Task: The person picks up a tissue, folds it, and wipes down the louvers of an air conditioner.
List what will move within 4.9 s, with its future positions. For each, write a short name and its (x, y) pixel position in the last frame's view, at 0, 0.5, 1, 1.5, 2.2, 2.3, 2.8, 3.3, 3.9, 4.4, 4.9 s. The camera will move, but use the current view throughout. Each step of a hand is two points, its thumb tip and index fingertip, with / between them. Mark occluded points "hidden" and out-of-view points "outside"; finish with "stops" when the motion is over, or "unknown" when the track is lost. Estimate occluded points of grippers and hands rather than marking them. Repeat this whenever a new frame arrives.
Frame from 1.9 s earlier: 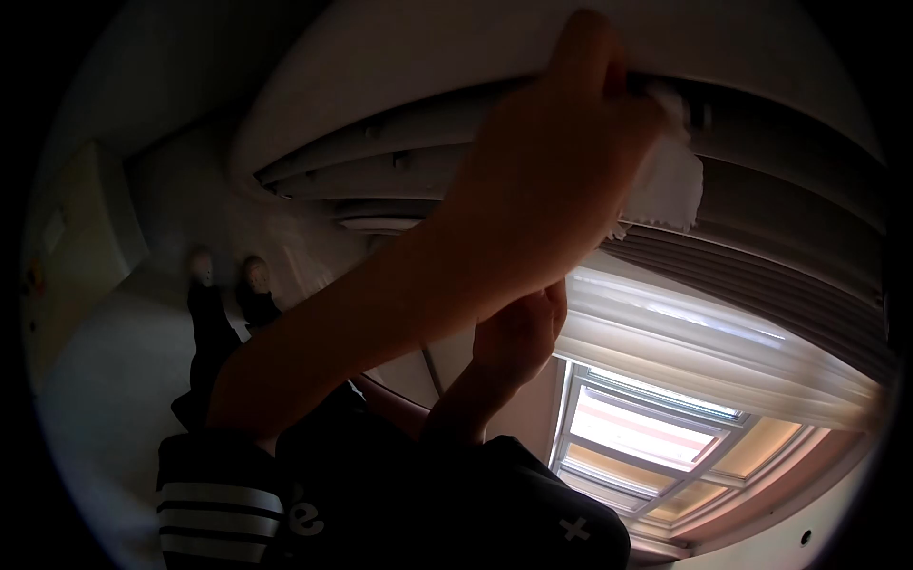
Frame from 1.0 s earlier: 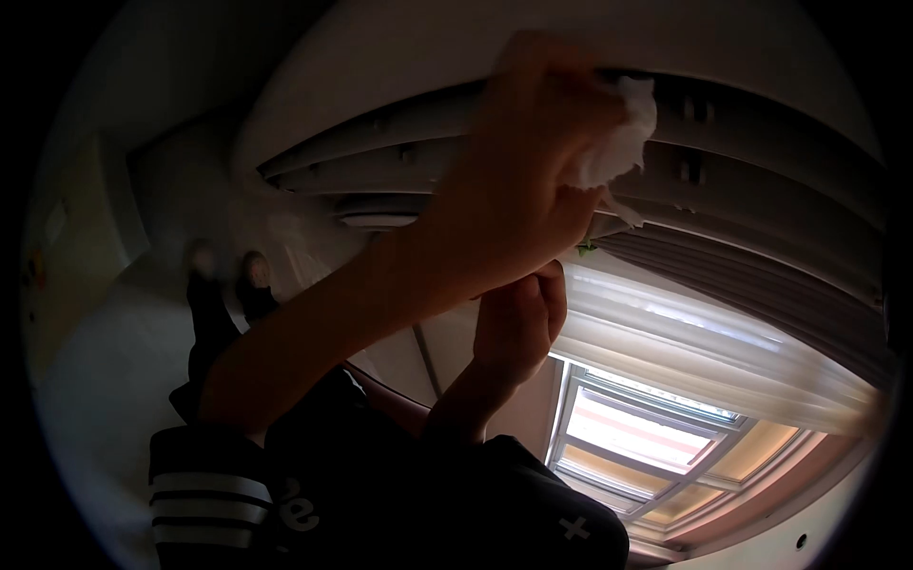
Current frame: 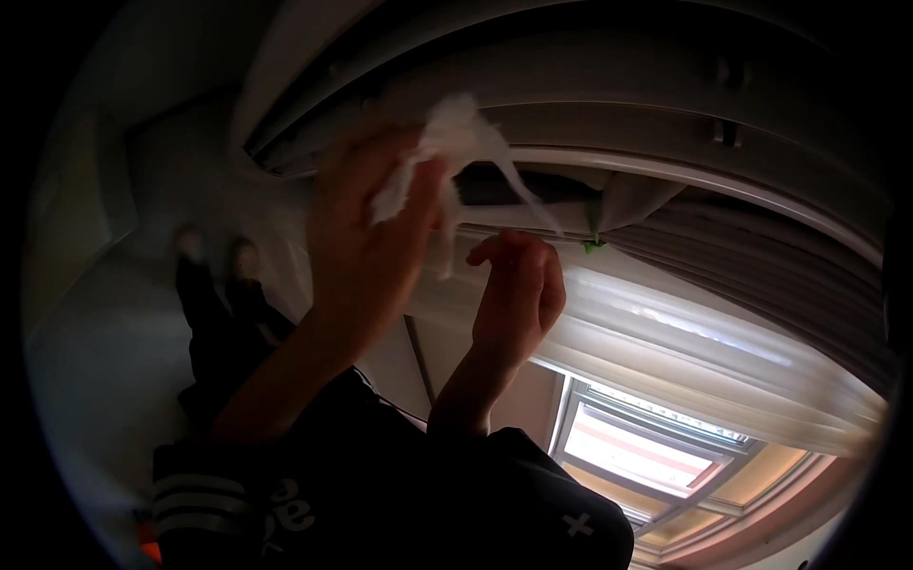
white tissue: (449, 150) (482, 235) (686, 133) (699, 134) (657, 238) (556, 251) (593, 239) (663, 142) (351, 201) (382, 172) (372, 160)
left hand: (436, 171)/(426, 141) (488, 244)/(483, 206) (698, 149)/(673, 118) (695, 157)/(693, 99) (666, 247)/(651, 192) (569, 243)/(558, 205) (622, 241)/(623, 212) (623, 168)/(657, 161) (352, 186)/(349, 187) (376, 161)/(380, 151) (373, 156)/(380, 150)
right hand: (527, 250)/(505, 236) (508, 257)/(489, 241) (547, 291)/(530, 282) (522, 302)/(508, 293) (516, 290)/(502, 282) (509, 287)/(497, 279) (486, 283)/(475, 278) (504, 288)/(490, 282) (419, 249)/(411, 244) (373, 232)/(369, 229) (371, 234)/(372, 231)

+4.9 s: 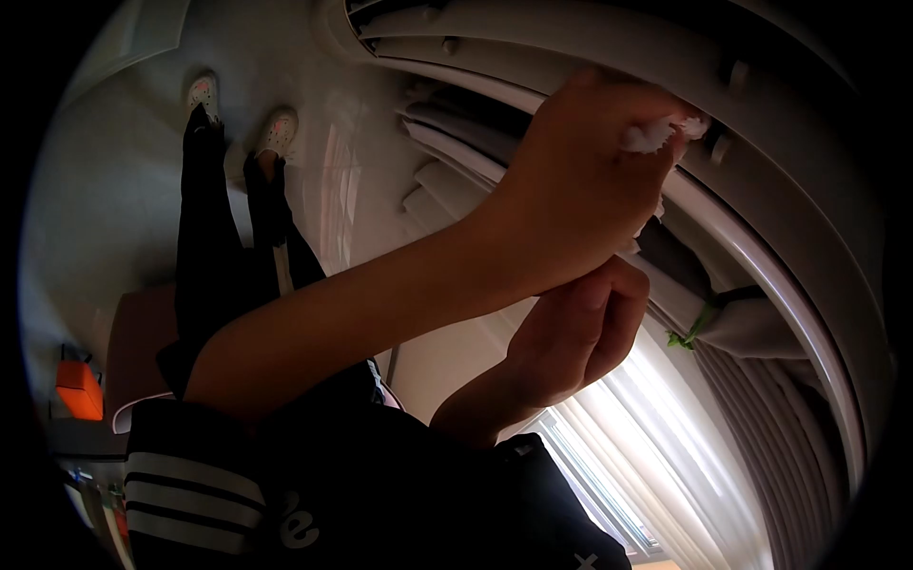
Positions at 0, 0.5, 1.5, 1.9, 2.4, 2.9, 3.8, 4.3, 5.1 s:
white tissue: (662, 137) (663, 137) (516, 162) (476, 193) (490, 184) (504, 168) (666, 149) (646, 142) (674, 134)
left hand: (681, 140)/(685, 135) (677, 145)/(680, 147) (533, 140)/(542, 118) (485, 180)/(499, 160) (488, 194)/(508, 130) (539, 175)/(523, 163) (682, 139)/(656, 123) (668, 124)/(646, 97) (663, 146)/(690, 157)
right hand: (597, 284)/(590, 270) (606, 288)/(582, 265) (570, 216)/(589, 149) (544, 202)/(518, 169) (535, 189)/(531, 170) (552, 203)/(550, 191) (643, 267)/(643, 238) (635, 284)/(633, 248) (608, 266)/(607, 239)

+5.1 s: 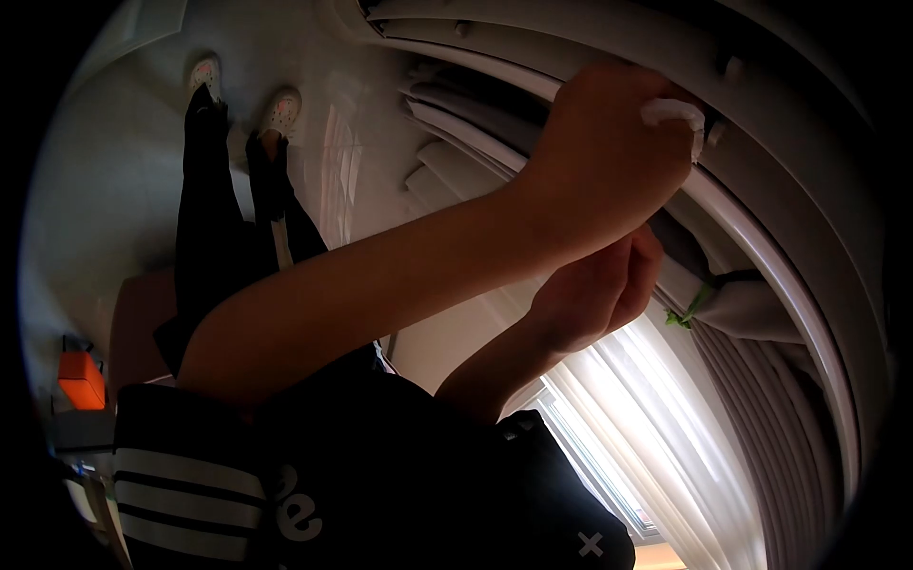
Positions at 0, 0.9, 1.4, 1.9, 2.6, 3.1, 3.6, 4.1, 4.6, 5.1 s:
white tissue: (682, 123) (653, 49) (691, 34) (711, 36) (707, 24) (658, 63) (666, 97) (665, 136) (647, 84) (602, 71)
left hand: (672, 133)/(695, 143) (647, 56)/(662, 65) (669, 48)/(678, 67) (693, 69)/(678, 73) (753, 35)/(726, 80) (662, 45)/(669, 57) (662, 88)/(688, 57) (662, 133)/(675, 100) (723, 182)/(680, 112) (610, 101)/(596, 60)
right hand: (620, 236)/(620, 213) (631, 193)/(626, 169) (632, 184)/(626, 161) (626, 198)/(621, 175) (632, 193)/(627, 172) (662, 200)/(657, 175) (713, 189)/(715, 107) (685, 180)/(728, 162) (664, 187)/(690, 146) (619, 145)/(662, 108)

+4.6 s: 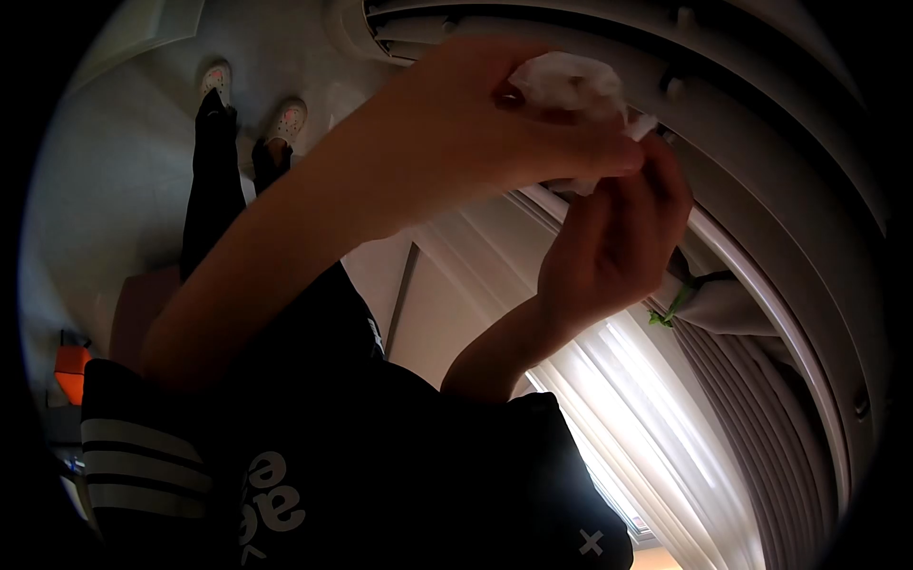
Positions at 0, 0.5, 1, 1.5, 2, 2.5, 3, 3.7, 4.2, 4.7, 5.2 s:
white tissue: (578, 97) (549, 90) (531, 92) (582, 35) (610, 41) (605, 38) (562, 44) (530, 157) (563, 165) (552, 246) (580, 206)
left hand: (625, 158)/(608, 115) (552, 113)/(548, 82) (542, 137)/(561, 79) (606, 23)/(591, 28) (642, 49)/(618, 35) (646, 49)/(627, 44) (571, 47)/(567, 25) (524, 208)/(524, 194) (538, 217)/(555, 180) (550, 237)/(566, 241) (582, 170)/(628, 151)
right hand: (603, 176)/(615, 140) (563, 145)/(594, 114) (577, 145)/(587, 123) (596, 178)/(603, 147) (559, 175)/(565, 143) (569, 182)/(574, 153) (555, 173)/(557, 149) (469, 230)/(479, 225) (474, 251)/(493, 235) (501, 271)/(496, 259) (551, 246)/(552, 233)

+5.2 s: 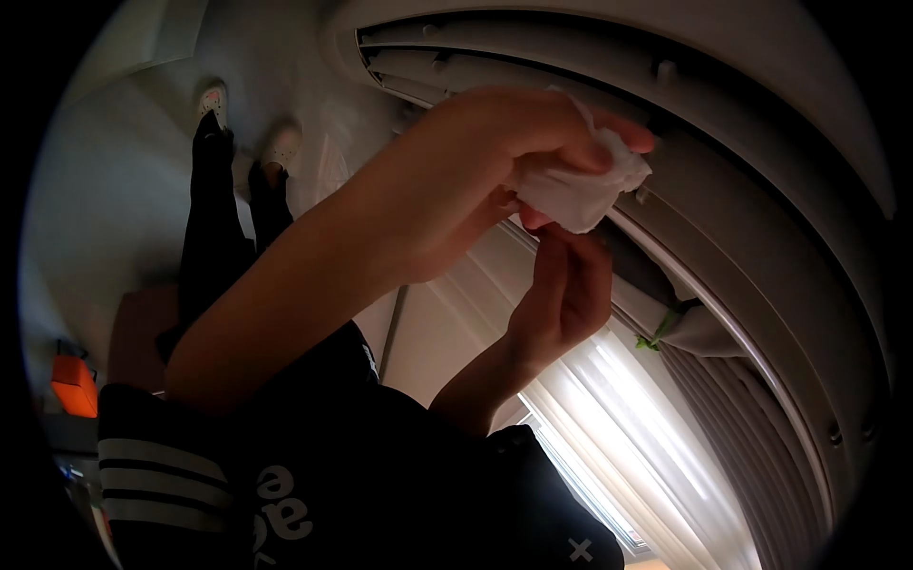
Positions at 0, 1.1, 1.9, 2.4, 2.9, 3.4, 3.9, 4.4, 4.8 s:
white tissue: (585, 182) (613, 100) (606, 157) (560, 170) (542, 144) (572, 78) (628, 63) (643, 79) (645, 91)
left hand: (590, 141)/(626, 139) (629, 131)/(619, 135) (631, 156)/(621, 158) (554, 138)/(603, 134) (566, 175)/(575, 139) (572, 89)/(561, 102) (642, 83)/(612, 92) (663, 89)/(628, 109) (654, 94)/(638, 110)
right hand: (552, 237)/(553, 223) (570, 218)/(571, 195) (579, 226)/(586, 206) (649, 246)/(660, 193) (581, 177)/(610, 155) (592, 183)/(612, 156) (596, 185)/(609, 158) (584, 188)/(583, 157) (580, 177)/(580, 147)

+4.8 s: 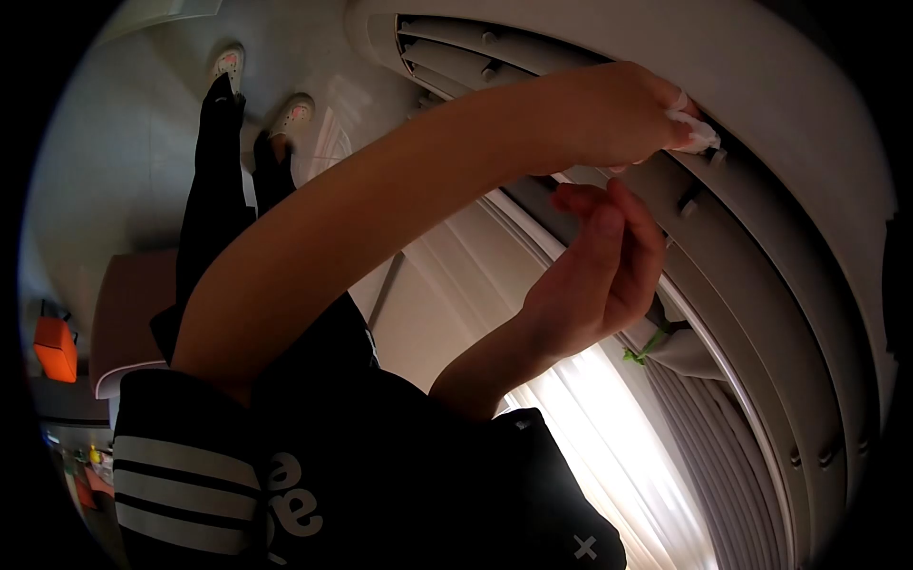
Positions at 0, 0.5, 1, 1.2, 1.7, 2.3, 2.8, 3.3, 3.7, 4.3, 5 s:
white tissue: (693, 131) (687, 128) (619, 113) (593, 134) (612, 179) (610, 195) (641, 170) (644, 70) (662, 65) (639, 99) (395, 62)
left hand: (704, 138)/(680, 147) (697, 135)/(686, 129) (624, 116)/(627, 111) (583, 121)/(602, 116) (633, 201)/(613, 187) (650, 223)/(591, 219) (627, 221)/(613, 183) (633, 106)/(615, 74) (663, 96)/(638, 88) (636, 110)/(615, 107) (400, 69)/(392, 77)
right hand: (617, 217)/(620, 183) (612, 212)/(621, 178) (621, 219)/(629, 195) (635, 218)/(660, 194) (622, 215)/(652, 196) (595, 244)/(607, 229) (648, 260)/(651, 264) (605, 263)/(600, 258) (588, 263)/(591, 260) (545, 262)/(542, 252) (462, 221)/(449, 211)

